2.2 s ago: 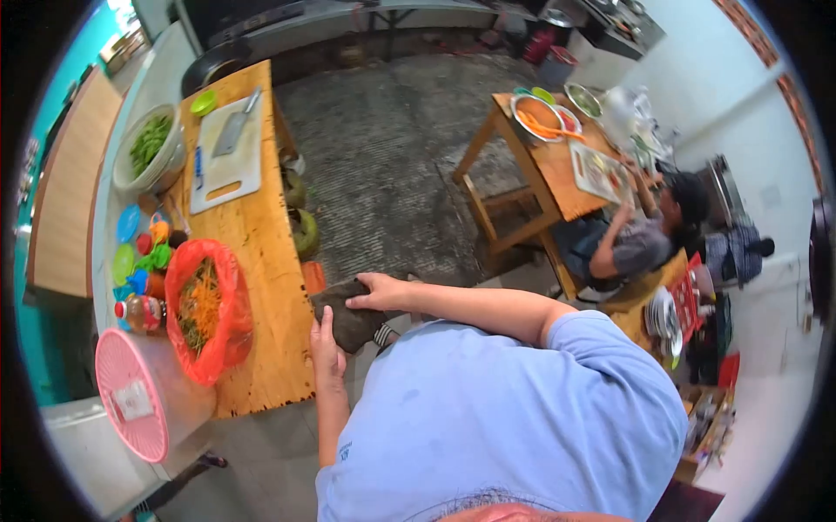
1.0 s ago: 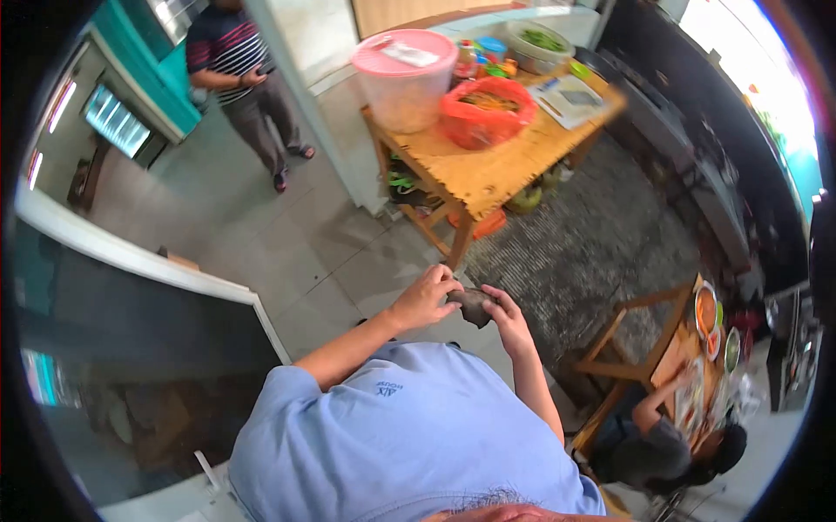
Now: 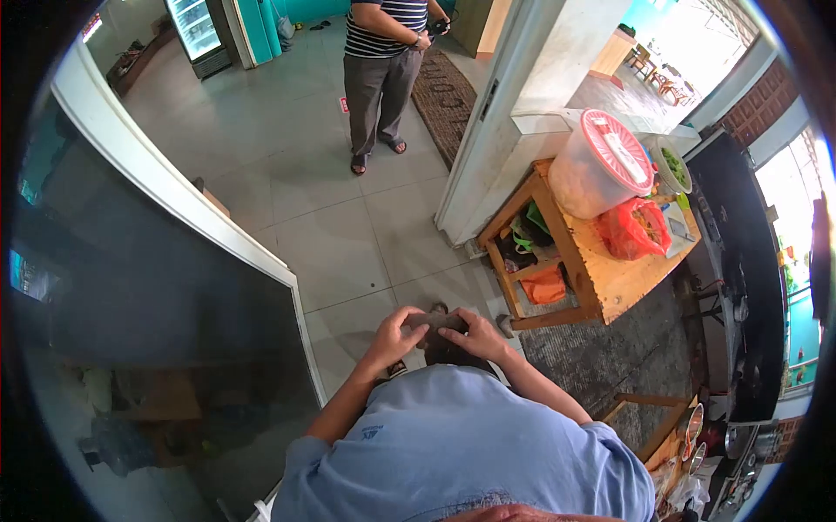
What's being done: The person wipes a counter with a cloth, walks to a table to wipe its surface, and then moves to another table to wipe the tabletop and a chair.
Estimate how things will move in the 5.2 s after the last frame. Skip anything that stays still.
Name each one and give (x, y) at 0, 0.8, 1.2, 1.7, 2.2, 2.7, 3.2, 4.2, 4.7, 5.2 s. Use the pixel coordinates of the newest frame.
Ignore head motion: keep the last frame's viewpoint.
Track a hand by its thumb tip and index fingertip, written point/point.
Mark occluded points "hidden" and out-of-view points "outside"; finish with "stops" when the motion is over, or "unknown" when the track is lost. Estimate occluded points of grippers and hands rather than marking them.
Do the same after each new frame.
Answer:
dark gray cleaning cloth: (436, 329) (415, 145) (422, 114) (406, 63) (458, 61) (516, 75) (525, 112) (594, 84) (625, 110) (627, 117)
left hand: (428, 324)/(423, 311) (407, 137)/(402, 136) (417, 106)/(414, 104) (403, 53)/(405, 61) (465, 46)/(464, 53) (526, 63)/(520, 69) (543, 108)/(535, 110) (598, 77)/(597, 85) (626, 99)/(624, 104) (617, 99)/(615, 104)
right hand: (443, 328)/(452, 315) (421, 137)/(424, 144) (427, 109)/(430, 117) (414, 56)/(420, 65) (473, 66)/(468, 74) (493, 85)/(497, 93) (515, 89)/(512, 92) (587, 81)/(597, 90) (617, 110)/(631, 113) (622, 116)/(634, 119)

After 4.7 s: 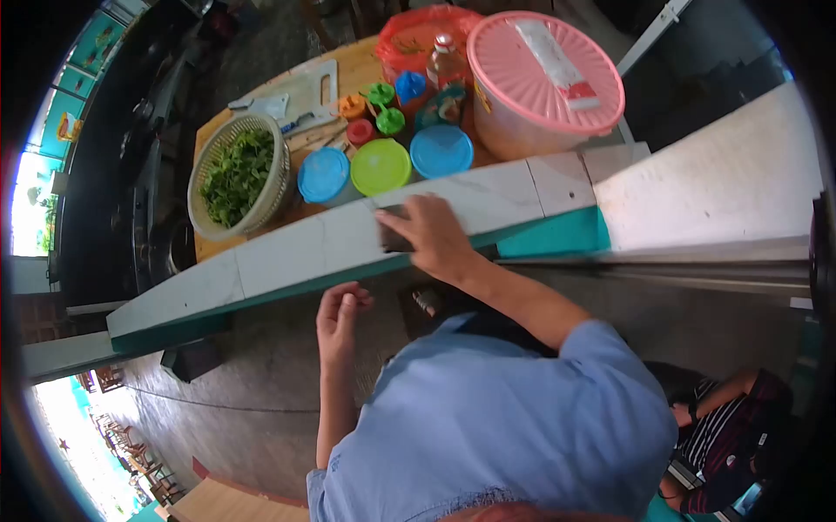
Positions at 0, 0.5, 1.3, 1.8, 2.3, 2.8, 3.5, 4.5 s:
dark gray cleaning cloth: (395, 230) (389, 213) (285, 245) (199, 305) (155, 320) (138, 327) (183, 290) (207, 283)
left hand: (345, 292)/(352, 282) (354, 312)/(361, 304) (269, 369)/(276, 365) (252, 400)/(259, 396) (242, 404)/(248, 402) (188, 384)/(194, 383) (121, 314)/(119, 310) (139, 319)/(136, 313)
right hand: (417, 236)/(390, 207) (399, 224)/(390, 186) (288, 252)/(281, 223) (204, 309)/(189, 290) (159, 323)/(147, 309) (145, 331)/(133, 317) (184, 292)/(177, 278) (213, 291)/(204, 275)

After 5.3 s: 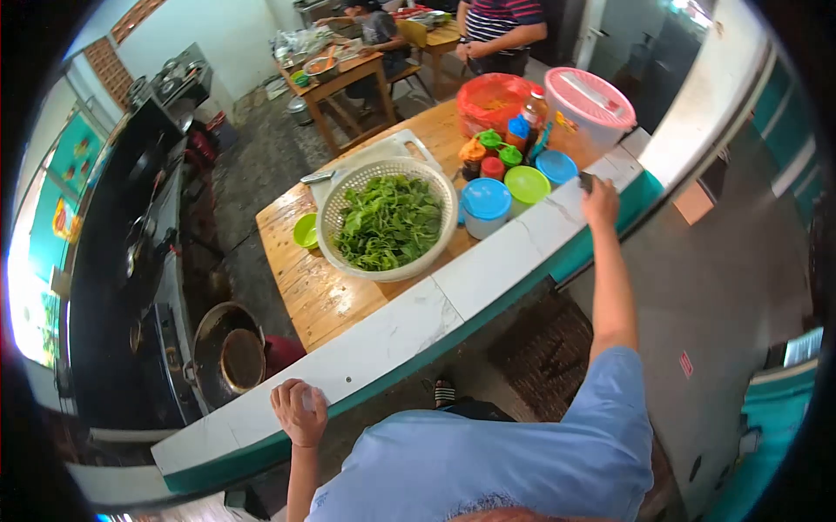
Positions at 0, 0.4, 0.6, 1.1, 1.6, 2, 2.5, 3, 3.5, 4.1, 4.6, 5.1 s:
dark gray cleaning cloth: (585, 183) (602, 167) (600, 171) (497, 256) (282, 392) (222, 427) (275, 503) outside (215, 439) (215, 432) (373, 434) (460, 462)
left hand: (313, 388)/(305, 386) (311, 387)/(303, 383) (310, 387)/(300, 382) (304, 402)/(291, 392) (240, 468)/(236, 462) (241, 488)/(242, 484) (270, 507)/(281, 503) outside outside outside outside (298, 476)/(300, 475)
right hand: (586, 189)/(593, 176) (603, 172)/(609, 163) (599, 176)/(606, 166) (495, 264)/(507, 239) (284, 396)/(281, 375) (230, 432)/(217, 414) (270, 508)/(268, 498) outside/(261, 511) (214, 441)/(212, 433) (213, 436)/(213, 424) (368, 437)/(375, 427) (521, 501)/(533, 497)

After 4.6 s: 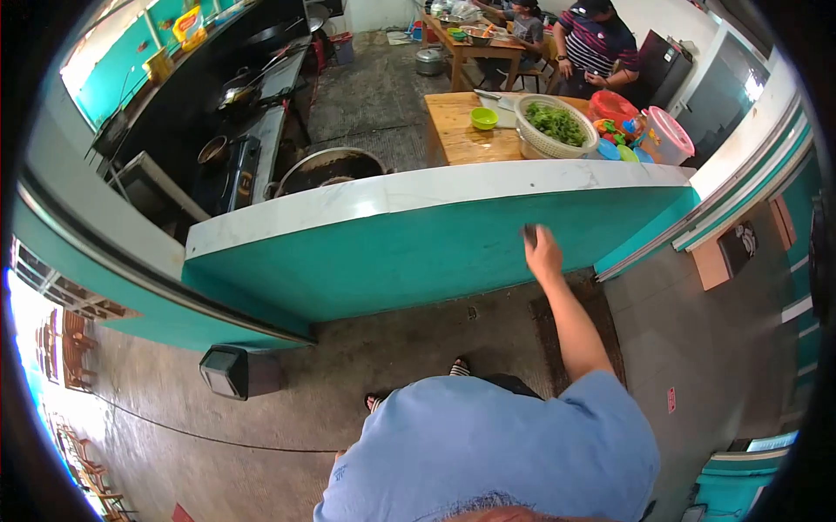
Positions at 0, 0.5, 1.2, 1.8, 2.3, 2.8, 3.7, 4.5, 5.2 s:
dark gray cleaning cloth: (530, 235) (563, 309) (588, 380) (642, 209) (617, 162) stops
left hand: (349, 437)/(351, 445) (395, 291)/(392, 296) (551, 176)/(551, 173) (572, 171)/(571, 165) (571, 163)/(570, 162) stops
right hand: (526, 237)/(535, 229) (559, 416)/(566, 419) (593, 368)/(598, 367) (643, 207)/(650, 209) (619, 172)/(622, 156) stops

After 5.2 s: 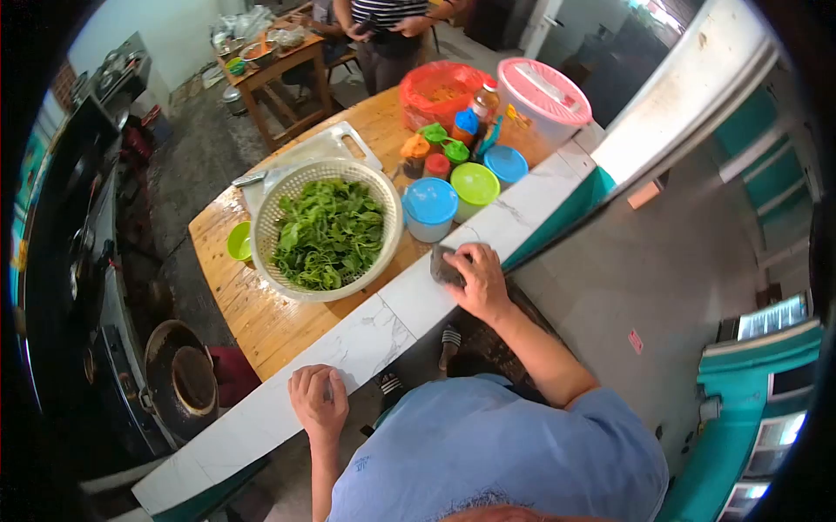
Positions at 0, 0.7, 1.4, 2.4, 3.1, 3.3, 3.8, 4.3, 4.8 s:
dark gray cleaning cloth: (445, 265) (568, 155) (514, 211) (421, 399) (293, 499) outside outside outside outside
left hand: (334, 371)/(332, 373) (351, 360)/(340, 352) (392, 413)/(377, 408) (467, 519)/(475, 515) outside outside outside outside outside
right hand: (450, 283)/(449, 254) (565, 160)/(572, 149) (516, 221)/(517, 203) (407, 409)/(400, 399) (288, 508)/(284, 498) outside outside outside outside

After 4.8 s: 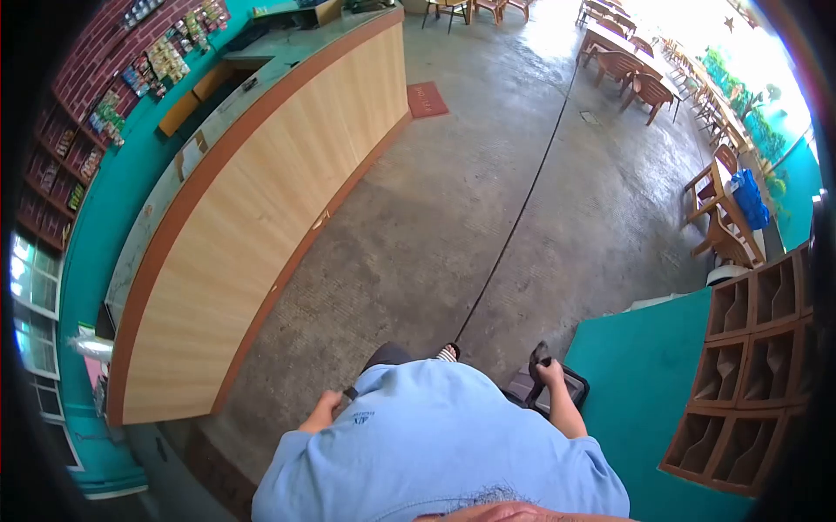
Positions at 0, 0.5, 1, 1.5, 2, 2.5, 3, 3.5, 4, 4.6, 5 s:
dark gray cleaning cloth: (539, 361) (555, 317) (551, 313) (598, 243) (628, 125) (671, 135) (693, 142) (712, 162) (721, 183) (730, 191) (741, 200)
left hand: (345, 385)/(343, 393) (419, 250)/(414, 258) (471, 172)/(466, 178) (500, 154)/(488, 157) (615, 112)/(614, 121) (672, 126)/(671, 132) (697, 136)/(695, 144) (701, 137)/(698, 143) (680, 143)/(676, 144) (677, 127)/(675, 128) (694, 131)/(691, 131)
right hand: (536, 361)/(545, 358) (562, 323)/(569, 321) (559, 308)/(562, 311) (603, 239)/(603, 240) (641, 126)/(642, 126) (677, 141)/(679, 145) (696, 139)/(694, 148) (717, 164)/(714, 163) (725, 184)/(722, 186) (735, 192)/(733, 194) (738, 196)/(741, 199)

